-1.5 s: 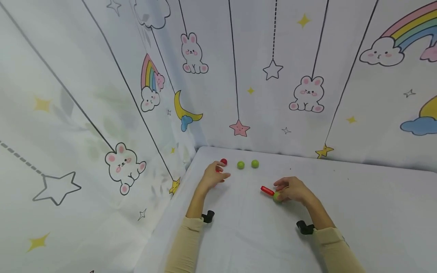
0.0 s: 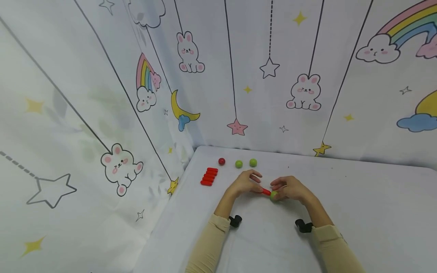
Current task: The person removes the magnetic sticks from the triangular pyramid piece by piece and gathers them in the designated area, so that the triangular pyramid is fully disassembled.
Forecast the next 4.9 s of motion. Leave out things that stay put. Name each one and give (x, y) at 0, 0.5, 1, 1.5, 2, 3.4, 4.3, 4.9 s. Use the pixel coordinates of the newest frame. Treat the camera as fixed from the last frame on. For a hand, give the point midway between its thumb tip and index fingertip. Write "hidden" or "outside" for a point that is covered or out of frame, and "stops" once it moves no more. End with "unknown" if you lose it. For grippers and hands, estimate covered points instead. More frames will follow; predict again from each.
red magnetic stick: (265, 191) (264, 192) (264, 192) (258, 186) (247, 180) (207, 185) stops
left hand: (264, 184) (263, 184) (263, 184) (257, 180) (244, 173) (203, 179) (202, 181) (200, 177)

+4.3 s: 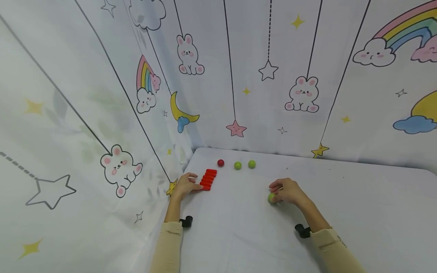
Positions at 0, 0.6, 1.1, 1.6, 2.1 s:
green magnetic ball: (272, 198) (268, 194) (264, 178) (262, 166) (260, 167)
left hand: (201, 183) (199, 178) (208, 174) (213, 177) (216, 178)
right hand: (273, 195) (269, 191) (265, 175) (263, 163) (261, 164)

